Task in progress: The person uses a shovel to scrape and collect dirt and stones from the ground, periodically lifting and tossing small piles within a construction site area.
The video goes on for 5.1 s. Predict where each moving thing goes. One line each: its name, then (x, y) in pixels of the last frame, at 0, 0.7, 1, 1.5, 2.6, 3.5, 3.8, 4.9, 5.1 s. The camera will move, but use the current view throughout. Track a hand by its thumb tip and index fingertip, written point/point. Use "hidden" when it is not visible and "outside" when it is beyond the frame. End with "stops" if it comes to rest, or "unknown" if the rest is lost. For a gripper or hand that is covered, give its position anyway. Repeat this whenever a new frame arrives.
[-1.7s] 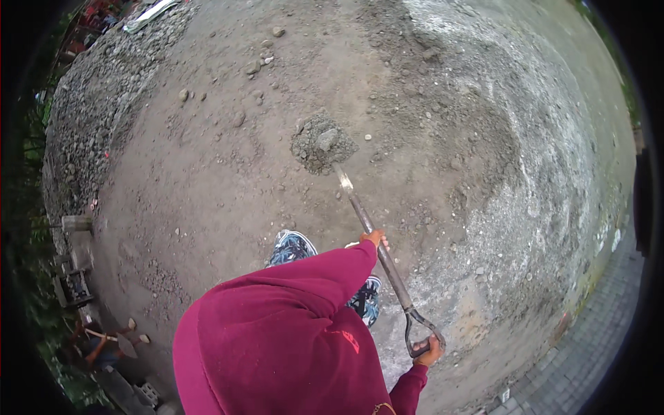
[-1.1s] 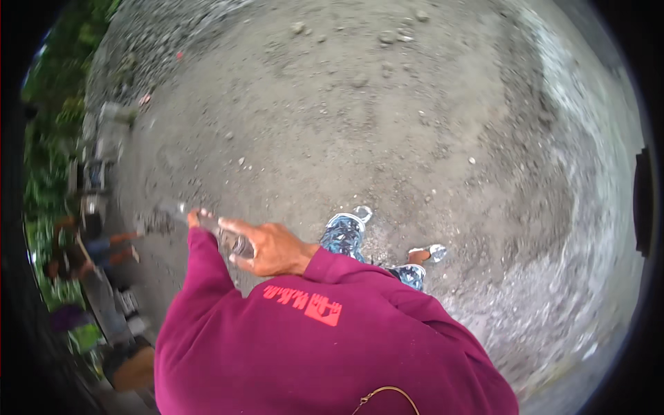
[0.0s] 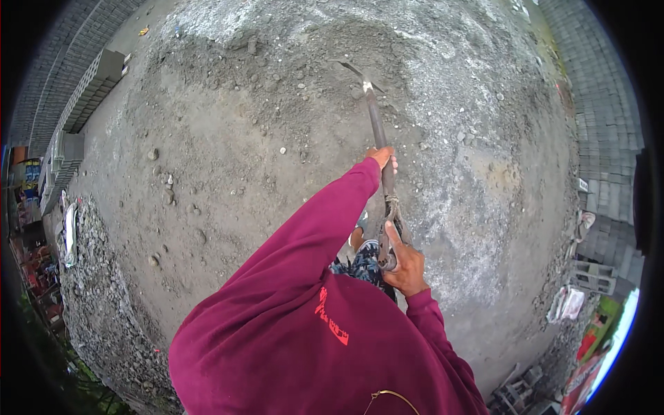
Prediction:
metal shovel with D-handle: (381, 140) (313, 151) (353, 187) (364, 176) (365, 135) (350, 74) (358, 113) (298, 372) (309, 329)
left hand: (392, 150)/(392, 155) (332, 165)/(335, 173) (366, 208)/(364, 214) (366, 196)/(364, 201) (368, 150)/(361, 155) (355, 70)/(353, 74) (367, 111)/(365, 116) (298, 361)/(300, 358) (312, 314)/(308, 311)
right hand: (379, 262)/(392, 224) (369, 227)/(385, 203) (398, 279)/(398, 271) (393, 242)/(388, 247) (386, 196)/(386, 195) (401, 174)/(398, 178) (455, 218)/(452, 222) (283, 379)/(275, 366) (325, 336)/(323, 321)

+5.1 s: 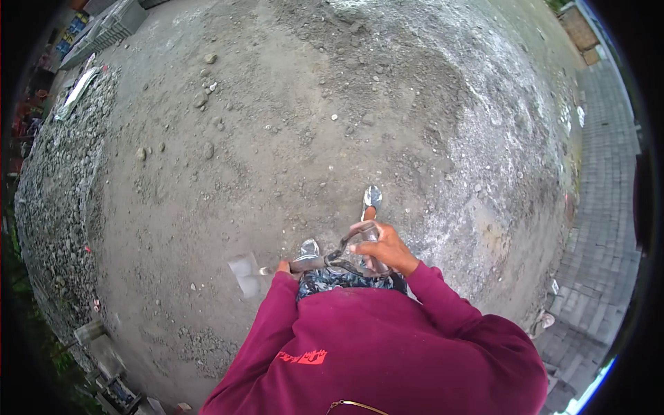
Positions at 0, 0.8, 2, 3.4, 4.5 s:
metal shovel with D-handle: (298, 267) (425, 158) (413, 117) (419, 92) (389, 113)
left hand: (292, 266)/(287, 261) (428, 169)/(427, 173) (411, 140)/(409, 145) (412, 108)/(411, 113) (390, 108)/(387, 110)
right hand: (352, 251)/(351, 237) (467, 224)/(466, 223) (434, 170)/(431, 169) (441, 121)/(440, 122) (404, 170)/(401, 172)

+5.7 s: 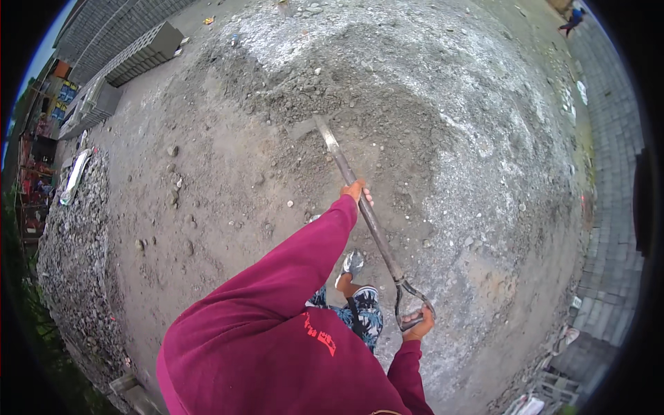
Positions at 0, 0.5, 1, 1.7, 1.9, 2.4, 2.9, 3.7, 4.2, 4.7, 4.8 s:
metal shovel with D-handle: (356, 189) (261, 339) (207, 382) (360, 244) (368, 238) (363, 233) (353, 210) (347, 166) (351, 187) (340, 183) (338, 183)
left hand: (363, 182)/(362, 187) (251, 320)/(253, 324) (207, 373)/(209, 374) (372, 252)/(371, 258) (376, 246)/(377, 251) (368, 247)/(367, 252) (357, 224)/(356, 229) (349, 180)/(348, 183) (353, 183)/(350, 188) (341, 173)/(340, 176) (339, 173)/(337, 176)
right hand: (426, 308)/(422, 309) (343, 360)/(346, 358) (213, 384)/(208, 374) (399, 328)/(397, 330) (408, 304)/(406, 308) (394, 300)/(396, 293) (391, 272)/(389, 272) (377, 210)/(380, 204) (390, 252)/(388, 254) stops

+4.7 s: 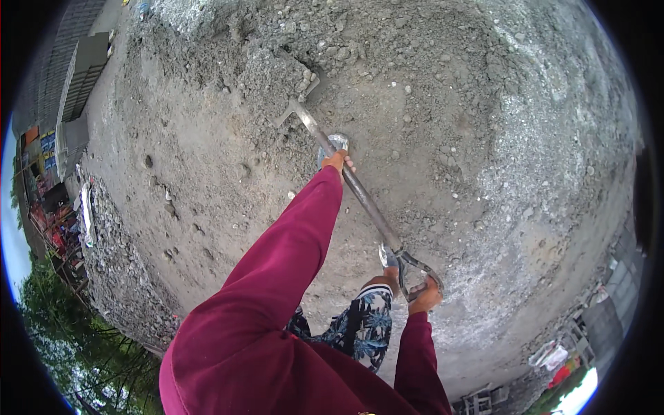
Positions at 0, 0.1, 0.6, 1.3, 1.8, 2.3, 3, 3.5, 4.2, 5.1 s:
metal shovel with D-handle: (347, 174) (342, 178) (359, 271) (276, 392) (286, 398) (319, 391) (477, 343) (543, 307) (497, 297) (490, 264)
left hand: (346, 150)/(345, 154) (341, 155)/(340, 159) (374, 265)/(375, 264) (271, 381)/(272, 379) (293, 371)/(297, 365) (338, 370)/(341, 366) (471, 330)/(468, 331) (525, 297)/(523, 297) (481, 287)/(478, 289) (484, 271)/(470, 265)
right hand: (430, 277)/(428, 282) (430, 282)/(428, 287) (484, 362)/(482, 360) (297, 399)/(300, 400) outside outside (457, 400)/(451, 401) (526, 390)/(527, 389) (477, 379)/(486, 362) (470, 349)/(474, 337)

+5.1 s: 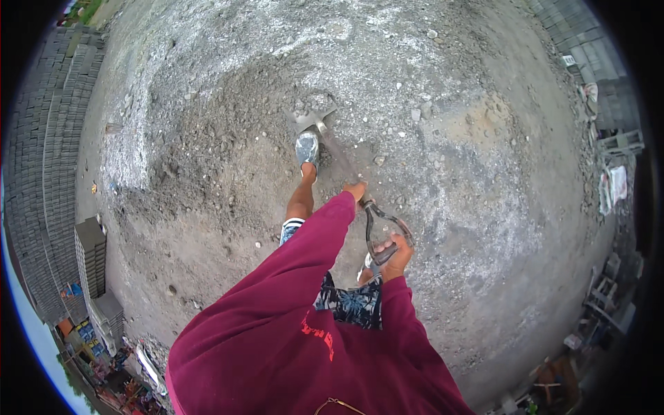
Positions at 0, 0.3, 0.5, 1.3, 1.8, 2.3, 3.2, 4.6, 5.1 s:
metal shovel with D-handle: (348, 170) (335, 180) (322, 179) (309, 154) (330, 280) outside (333, 409) (413, 220) (393, 237)
left hand: (367, 180)/(365, 187) (347, 190)/(340, 199) (329, 163)/(326, 169) (313, 139)/(313, 145) (338, 262)/(341, 261) outside (316, 377)/(319, 374) (414, 214)/(413, 218) (393, 234)/(396, 237)
right hand: (396, 233)/(398, 223) (367, 265)/(368, 266) (352, 266)/(351, 266) (403, 255)/(401, 257) (478, 300)/(476, 297) (328, 406)/(329, 404) outside (475, 287)/(474, 268) (444, 309)/(449, 286)

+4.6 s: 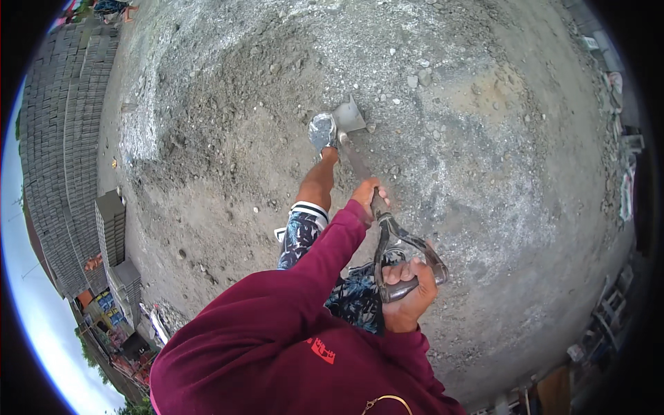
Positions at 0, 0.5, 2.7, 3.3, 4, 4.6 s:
metal shovel with D-handle: (363, 174) (349, 193) (340, 160) (320, 212) (382, 397) (299, 286)
left hand: (380, 172)/(378, 176) (361, 194)/(364, 198) (345, 149)/(343, 154) (323, 173)/(321, 181) (389, 395)/(394, 385) (312, 271)/(307, 271)
right hand: (419, 257)/(427, 236) (388, 280)/(403, 255) (377, 237)/(375, 237) (337, 302)/(337, 302) (298, 388)/(297, 385) (280, 377)/(284, 374)

